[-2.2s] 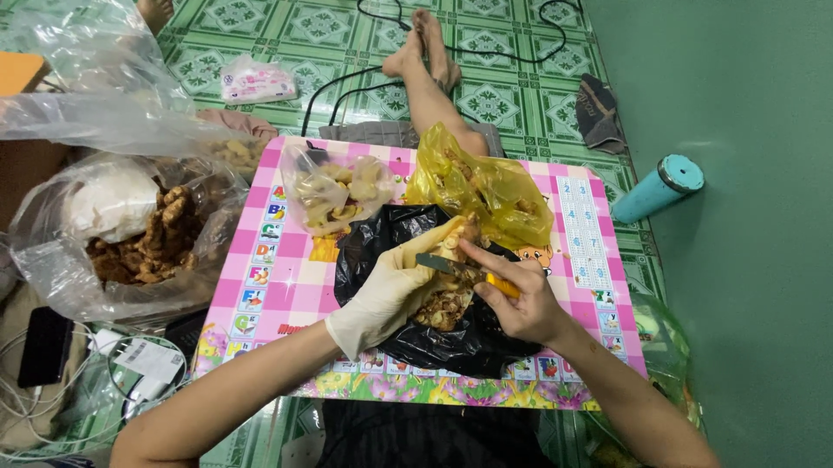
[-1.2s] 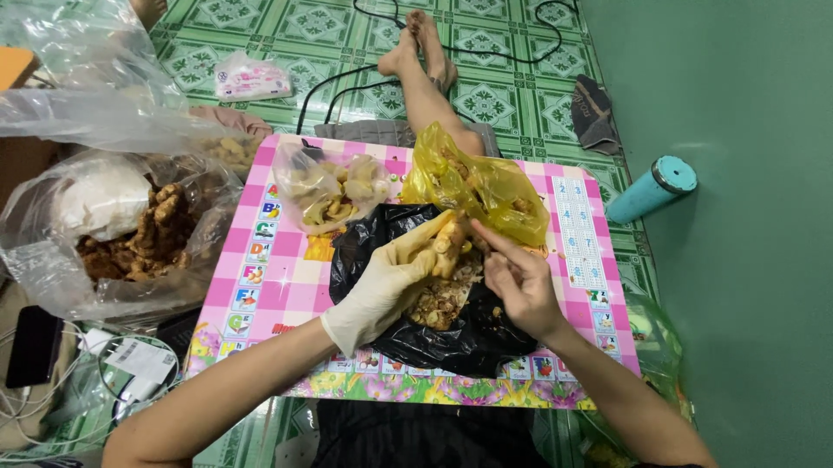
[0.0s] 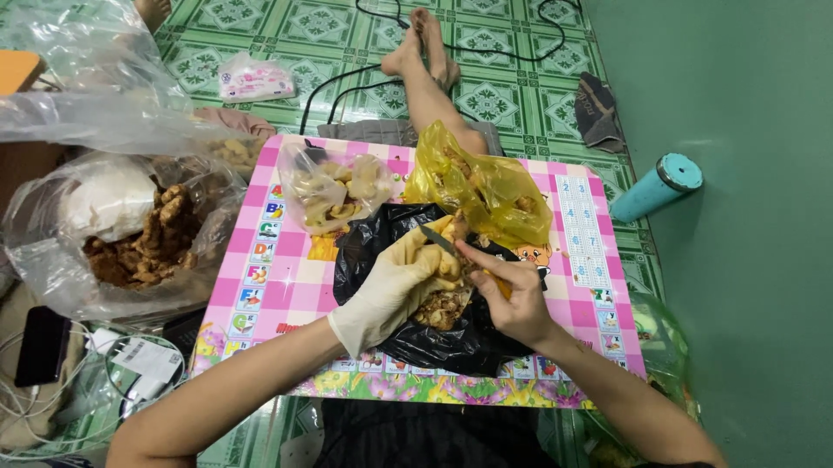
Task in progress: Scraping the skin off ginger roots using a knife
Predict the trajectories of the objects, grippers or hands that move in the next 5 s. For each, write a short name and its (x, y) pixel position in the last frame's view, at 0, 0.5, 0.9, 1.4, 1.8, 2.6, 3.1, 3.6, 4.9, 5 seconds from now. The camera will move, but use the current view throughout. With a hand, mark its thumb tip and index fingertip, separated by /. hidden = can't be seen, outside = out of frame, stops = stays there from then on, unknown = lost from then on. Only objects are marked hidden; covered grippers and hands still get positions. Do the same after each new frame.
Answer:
right hand: (473, 272)/(456, 246) (470, 278)/(458, 232) (471, 280)/(452, 252) (485, 265)/(473, 225) (466, 278)/(450, 242) (465, 278)/(447, 245) (472, 276)/(455, 238) (471, 271)/(453, 242) stops

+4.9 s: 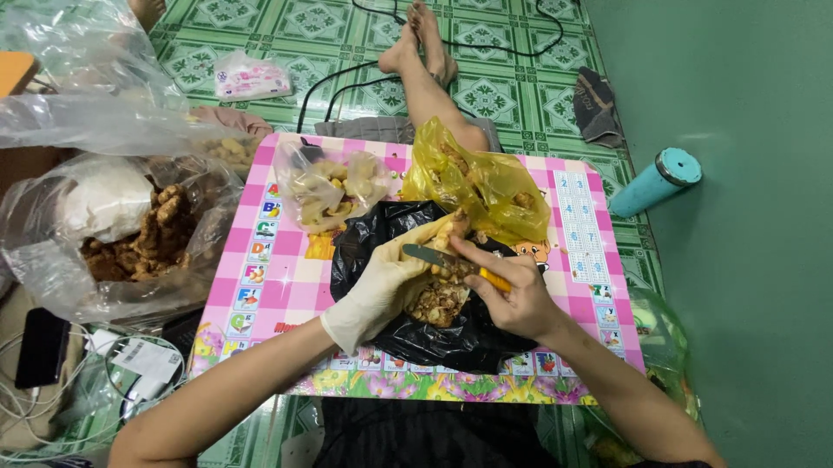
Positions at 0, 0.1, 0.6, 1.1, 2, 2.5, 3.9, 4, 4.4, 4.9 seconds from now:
left hand: (439, 245)/(448, 215) (437, 247)/(446, 217) (441, 251)/(450, 219) (436, 255)/(445, 219) (436, 251)/(445, 217) (443, 249)/(448, 221) (453, 275)/(455, 226) (448, 272)/(452, 227) (446, 257)/(449, 225) (432, 246)/(445, 212)
right hand: (466, 277)/(451, 240) (466, 275)/(449, 244) (467, 280)/(452, 242) (465, 280)/(449, 245) (465, 278)/(450, 244) (464, 280)/(449, 246) (471, 290)/(457, 254) (470, 286)/(454, 254) (476, 270)/(459, 245) (473, 273)/(468, 227)

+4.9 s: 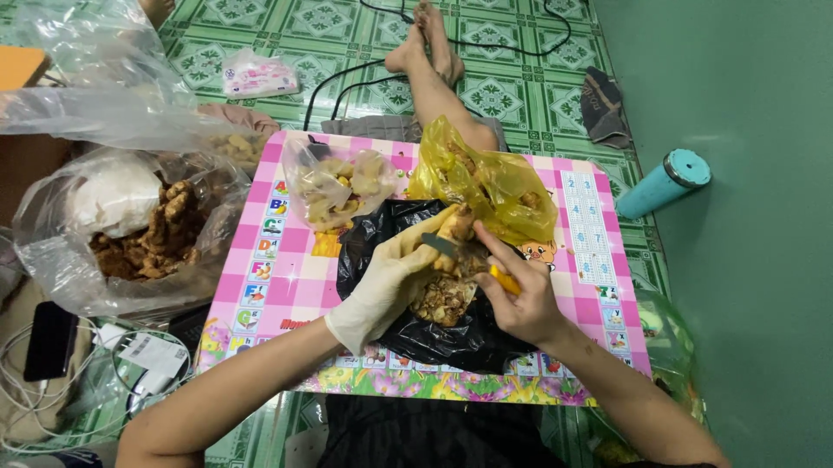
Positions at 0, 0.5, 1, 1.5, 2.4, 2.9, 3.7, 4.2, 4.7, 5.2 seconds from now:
small knife with yellow handle: (472, 259) (465, 259) (481, 249) (464, 255) (475, 255) (467, 262) (484, 239) (468, 258) (466, 257) (478, 246)
left hand: (437, 245)/(450, 210) (440, 250)/(449, 224) (437, 246)/(448, 216) (447, 260)/(450, 224) (449, 266)/(440, 203) (463, 284)/(455, 222) (445, 261)/(447, 214) (441, 260)/(449, 216) (440, 256)/(446, 226) (435, 249)/(444, 213)
right hand: (478, 273)/(473, 226) (472, 268)/(459, 239) (486, 262)/(476, 229) (473, 265)/(458, 235) (482, 269)/(487, 217) (473, 274)/(468, 220) (493, 260)/(483, 229) (475, 273)/(461, 235) (476, 270)/(459, 240) (484, 260)/(473, 223)

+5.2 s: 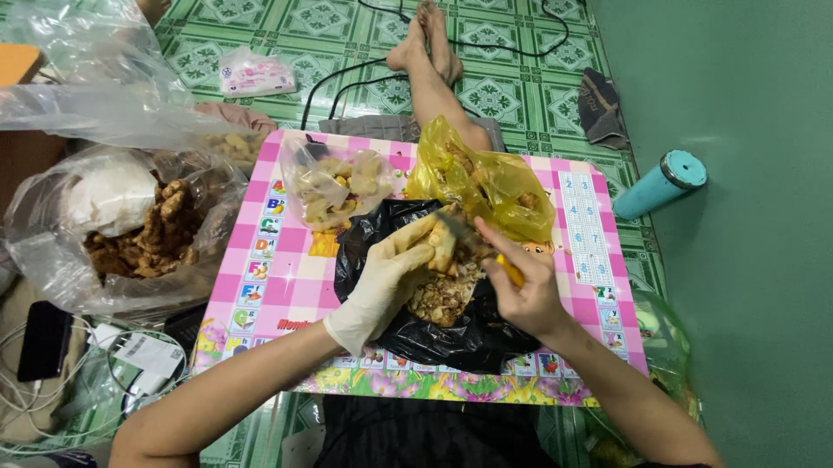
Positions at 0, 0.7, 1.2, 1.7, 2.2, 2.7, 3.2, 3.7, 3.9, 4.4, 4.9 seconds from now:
small knife with yellow handle: (478, 246) (472, 246) (470, 254) (464, 253) (524, 216) (485, 230) (455, 255) (462, 253) (464, 252) (475, 244) (458, 251)
partly peeled ginger root: (444, 243) (450, 250) (450, 253) (450, 252) (464, 263) (443, 226) (449, 243) (451, 251) (452, 251) (447, 247) (445, 250)
left hand: (435, 248)/(444, 212) (447, 253)/(454, 222) (437, 257)/(449, 227) (442, 255)/(450, 225) (452, 272)/(464, 240) (445, 229)/(448, 188) (445, 262)/(447, 223) (445, 271)/(447, 239) (446, 271)/(448, 236) (443, 264)/(447, 223) (442, 264)/(447, 217)
right hand: (484, 259)/(473, 223) (482, 260)/(467, 231) (481, 265)/(464, 238) (475, 263)/(462, 230) (524, 238)/(531, 190) (494, 244)/(498, 198) (465, 266)/(453, 229) (471, 264)/(454, 233) (471, 265)/(458, 233) (482, 260)/(470, 223) (475, 267)/(455, 231)

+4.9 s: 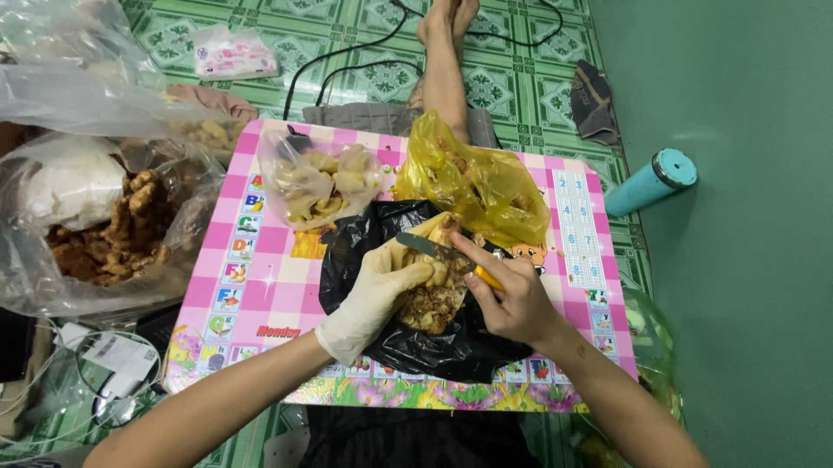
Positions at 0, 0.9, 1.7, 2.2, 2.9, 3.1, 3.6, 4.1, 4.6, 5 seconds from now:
small knife with yellow handle: (452, 256) (456, 259) (461, 247) (459, 253) (458, 249) (463, 248) (472, 264) (463, 255) (456, 255) (452, 261)
partly peeled ginger root: (437, 254) (443, 259) (442, 257) (444, 259) (442, 257) (435, 249) (435, 268) (429, 267) (421, 264) (430, 259)
left hand: (434, 269)/(440, 218) (436, 277)/(440, 240) (440, 276)/(444, 221) (440, 277)/(445, 233) (439, 271)/(445, 227) (436, 265)/(440, 224) (423, 272)/(439, 254) (419, 275)/(436, 260) (412, 273)/(436, 239) (424, 272)/(435, 261)
right hand: (469, 273)/(449, 235) (472, 274)/(452, 243) (478, 264)/(460, 232) (474, 268)/(454, 239) (473, 263)/(453, 235) (477, 264)/(459, 232) (481, 274)/(465, 245) (478, 276)/(466, 244) (472, 274)/(461, 238) (466, 280)/(452, 241)

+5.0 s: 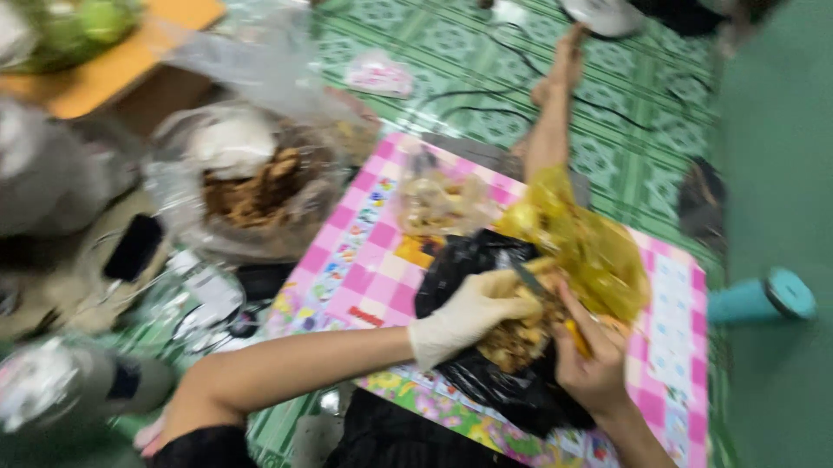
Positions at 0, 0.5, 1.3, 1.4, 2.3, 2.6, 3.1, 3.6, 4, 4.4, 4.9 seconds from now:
small knife with yellow handle: (553, 306) (569, 295) (568, 301) (561, 304) (557, 303) (565, 297) (559, 301) (565, 302) (562, 299) (558, 300) (566, 302)
left hand: (527, 308)/(538, 300) (536, 306)/(544, 283) (533, 302)/(544, 277) (530, 300)/(541, 276) (522, 309)/(537, 288) (530, 308)/(543, 280) (533, 312)/(543, 293) (531, 303)/(543, 270) (528, 305)/(542, 278) (529, 305)/(545, 273) (524, 307)/(536, 277)
right hand: (562, 328)/(559, 287) (578, 314)/(568, 281) (574, 319)/(580, 276) (569, 320)/(573, 276) (563, 321)/(564, 280) (569, 317)/(563, 282) (570, 320)/(559, 289) (572, 319)/(570, 284) (572, 317)/(567, 285) (568, 321)/(572, 282) (575, 317)/(573, 279)

